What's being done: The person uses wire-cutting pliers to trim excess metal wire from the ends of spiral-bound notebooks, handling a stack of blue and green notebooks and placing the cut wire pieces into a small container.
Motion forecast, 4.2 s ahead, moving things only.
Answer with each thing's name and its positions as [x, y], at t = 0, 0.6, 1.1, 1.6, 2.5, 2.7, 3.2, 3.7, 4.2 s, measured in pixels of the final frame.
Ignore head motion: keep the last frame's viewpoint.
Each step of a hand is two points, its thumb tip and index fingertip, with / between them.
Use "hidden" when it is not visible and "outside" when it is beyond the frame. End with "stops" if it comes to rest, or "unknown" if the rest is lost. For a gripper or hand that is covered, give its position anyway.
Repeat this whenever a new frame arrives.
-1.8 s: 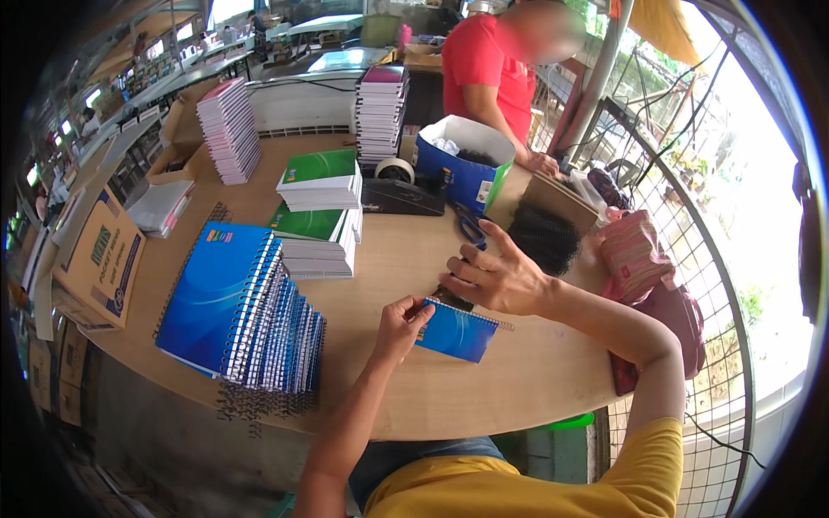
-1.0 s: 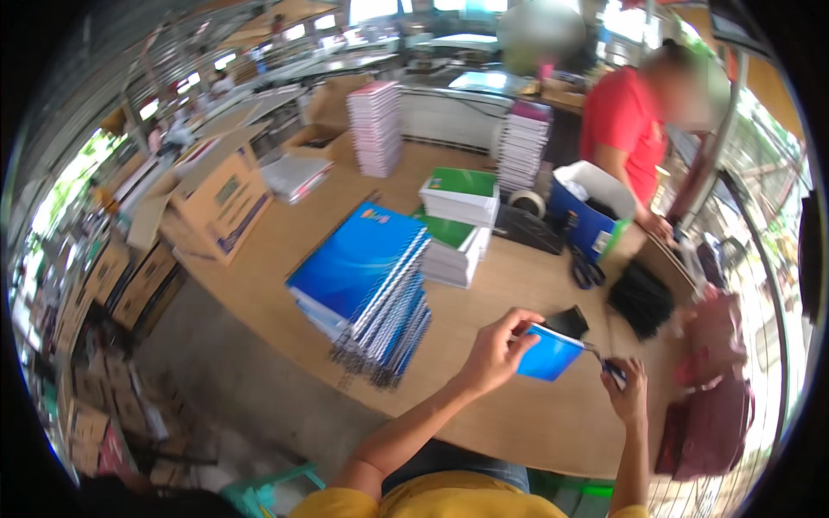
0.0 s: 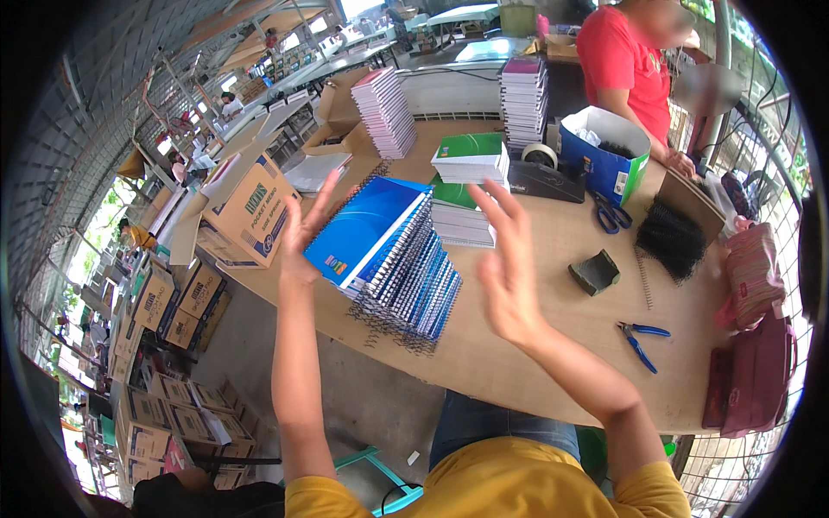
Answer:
stack of blue spiral notebooks: [399, 275] [394, 264] [400, 246] [413, 240] stops
blue-handled cutting pliers: [637, 337] [637, 337] [637, 337] [637, 337] [630, 340] [625, 325] [498, 303] [464, 319] [457, 316]
left hand: [280, 197]/[338, 176] [337, 258]/[375, 254] [346, 270]/[373, 269] [292, 205]/[340, 168] [418, 331]/[386, 314] [440, 319]/[411, 312] [446, 311]/[432, 314] [440, 324]/[423, 318] [441, 320]/[428, 315]
right hand: [465, 259]/[477, 193] [446, 273]/[472, 255] [450, 264]/[478, 252] [451, 209]/[480, 159] [629, 360]/[646, 325] [621, 340]/[632, 312] [492, 318]/[507, 301] [463, 337]/[475, 311] [458, 332]/[474, 312]

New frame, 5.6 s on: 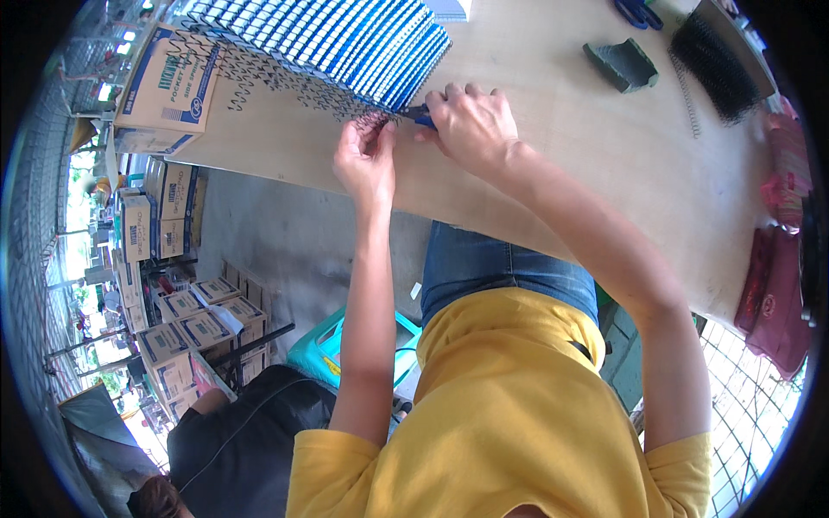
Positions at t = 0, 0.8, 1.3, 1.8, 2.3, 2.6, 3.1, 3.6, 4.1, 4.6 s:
blue-handled cutting pliers: [417, 115] [422, 109] [413, 110] [407, 107] [411, 102] [411, 103] [413, 100] [406, 102] [397, 103] [398, 98]
large bunch of black wire offcuts: [370, 126] [368, 125] [369, 120] [369, 119] [369, 120] [369, 116] [366, 114] [363, 114] stops
left hand: [388, 124]/[378, 117] [381, 126]/[373, 117] [379, 122]/[368, 110] [377, 120]/[367, 110] [371, 123]/[365, 115] [369, 117]/[364, 109] [362, 115]/[361, 108] [360, 115]/[357, 106] [355, 110]/[351, 101] [354, 111]/[352, 100]
right hand: [424, 136]/[443, 108] [429, 133]/[444, 106] [422, 130]/[438, 103] [417, 129]/[432, 97] [425, 125]/[441, 95] [422, 129]/[438, 96] [423, 118]/[442, 90] [420, 121]/[438, 95] [409, 119]/[428, 94] [413, 117]/[429, 88]

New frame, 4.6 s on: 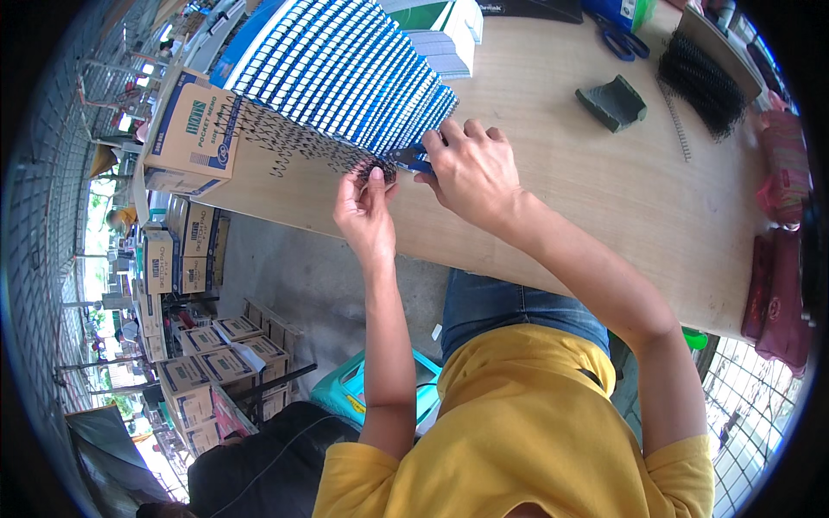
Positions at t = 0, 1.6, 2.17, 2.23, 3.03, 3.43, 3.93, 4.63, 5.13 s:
blue-handled cutting pliers: [413, 158] [394, 153] [394, 151] [393, 150] [392, 149] [389, 140] [389, 137] [377, 133] [393, 130]
large bunch of black wire offcuts: [377, 171] [359, 167] [356, 169] [355, 169] [355, 166] [347, 164] [339, 163] [329, 164] [334, 156]
left hand: [375, 170]/[372, 160] [353, 157]/[347, 154] [349, 162]/[343, 160] [349, 162]/[343, 160] [349, 158]/[346, 157] [342, 154]/[340, 154] [333, 148]/[335, 151] [328, 150]/[326, 144] [336, 143]/[334, 140]
right hand: [427, 175]/[440, 148] [407, 169]/[423, 142] [407, 174]/[423, 141] [404, 173]/[421, 141] [415, 163]/[426, 145] [409, 158]/[425, 125] [404, 151]/[420, 128] [393, 146]/[409, 119] [393, 147]/[412, 116]

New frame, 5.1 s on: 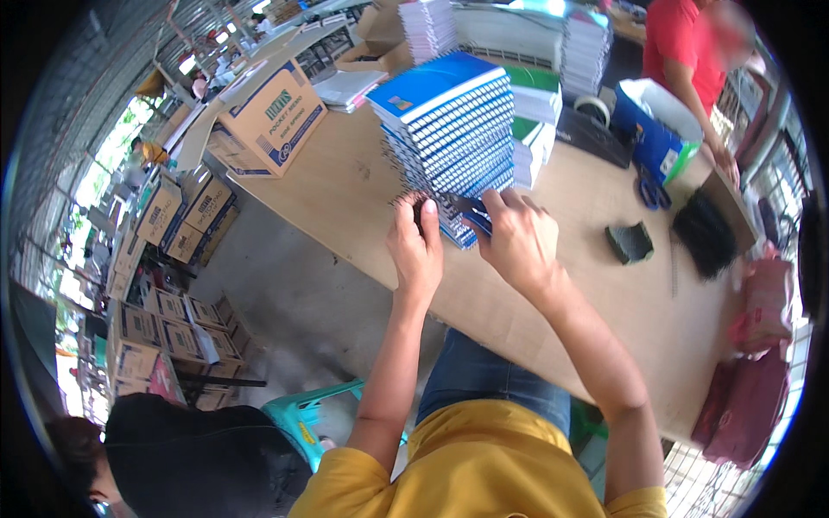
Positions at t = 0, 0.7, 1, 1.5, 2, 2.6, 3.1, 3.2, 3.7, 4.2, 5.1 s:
blue-handled cutting pliers: [474, 212] [476, 203] [473, 207] [478, 199] [479, 198] [469, 193] [467, 187] [469, 188] [468, 181] [479, 180] [469, 166]
large bunch of black wire offcuts: [420, 211] [423, 206] [423, 206] [419, 207] [414, 207] [410, 201] [407, 194] [409, 194] [404, 191] [399, 193] [411, 180]
left hand: [428, 202]/[422, 198] [431, 197]/[425, 194] [432, 197]/[425, 191] [429, 198]/[423, 197] [425, 195]/[420, 195] [420, 191]/[412, 188] [423, 181]/[411, 175] [424, 178]/[412, 174] [420, 171]/[409, 167] [417, 171]/[407, 169] [423, 163]/[412, 161]
right hand: [469, 225]/[492, 208] [466, 221]/[496, 202] [464, 221]/[492, 205] [469, 216]/[498, 200] [469, 213]/[497, 196] [461, 212]/[491, 198] [459, 204]/[491, 190] [461, 204]/[490, 192] [464, 196]/[495, 182] [471, 194]/[498, 180] [474, 181]/[492, 167]

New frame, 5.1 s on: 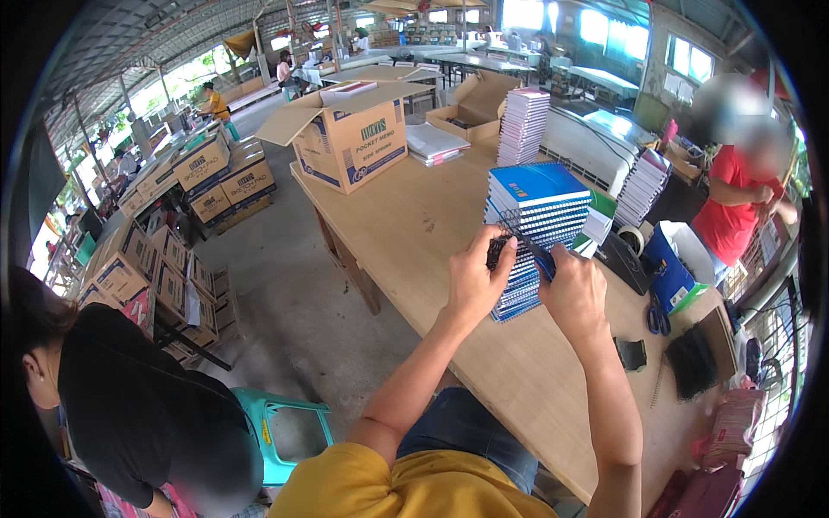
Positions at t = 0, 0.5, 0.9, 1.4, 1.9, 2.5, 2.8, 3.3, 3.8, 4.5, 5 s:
blue-handled cutting pliers: [539, 256] [625, 333] [651, 393] [652, 392] [590, 309] [539, 249] [535, 247] [540, 241] [534, 240] [538, 235] [538, 244]
large bunch of black wire offcuts: [497, 251] [469, 267] [642, 333] hidden hidden hidden hidden hidden hidden hidden hidden
left hand: [512, 242]/[503, 237] [494, 256]/[494, 260] [653, 317]/[648, 325] [703, 258]/[686, 241] [494, 275]/[476, 247] [505, 229]/[498, 220] [505, 229]/[499, 222] [504, 226]/[498, 217] [504, 226]/[499, 217] [498, 225]/[496, 208] [677, 264]/[682, 251]
right hand: [539, 269]/[555, 263] [610, 336]/[608, 336] [660, 395]/[635, 394] [657, 391]/[638, 382] [584, 318]/[605, 298] [536, 266]/[564, 250] [541, 262]/[561, 254] [554, 259]/[570, 248] [554, 261]/[561, 254] [556, 255]/[567, 253] [699, 393]/[688, 363]

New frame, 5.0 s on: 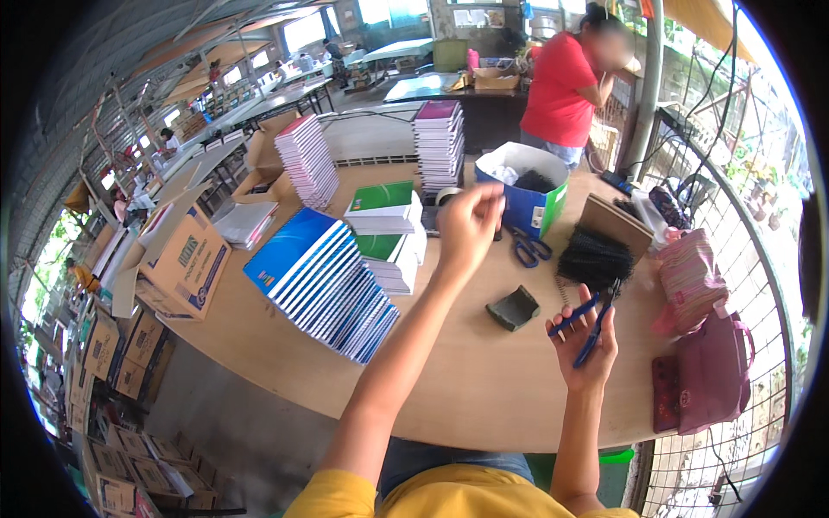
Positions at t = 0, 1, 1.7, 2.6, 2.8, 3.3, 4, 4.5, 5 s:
blue-handled cutting pliers: [312, 308] [321, 325] [316, 325] [319, 325] [317, 335] [321, 332] [325, 342] [329, 340] [333, 345]
left hand: [493, 206]/[491, 188] [298, 257]/[301, 229] [293, 258]/[300, 231] stops
right hand: [607, 308]/[576, 285] [326, 344]/[327, 304] [320, 341]/[320, 304] [319, 348]/[326, 315] [321, 352]/[326, 316] [322, 353]/[330, 319] [327, 358]/[334, 324] [331, 359]/[341, 329] [334, 361]/[339, 340]

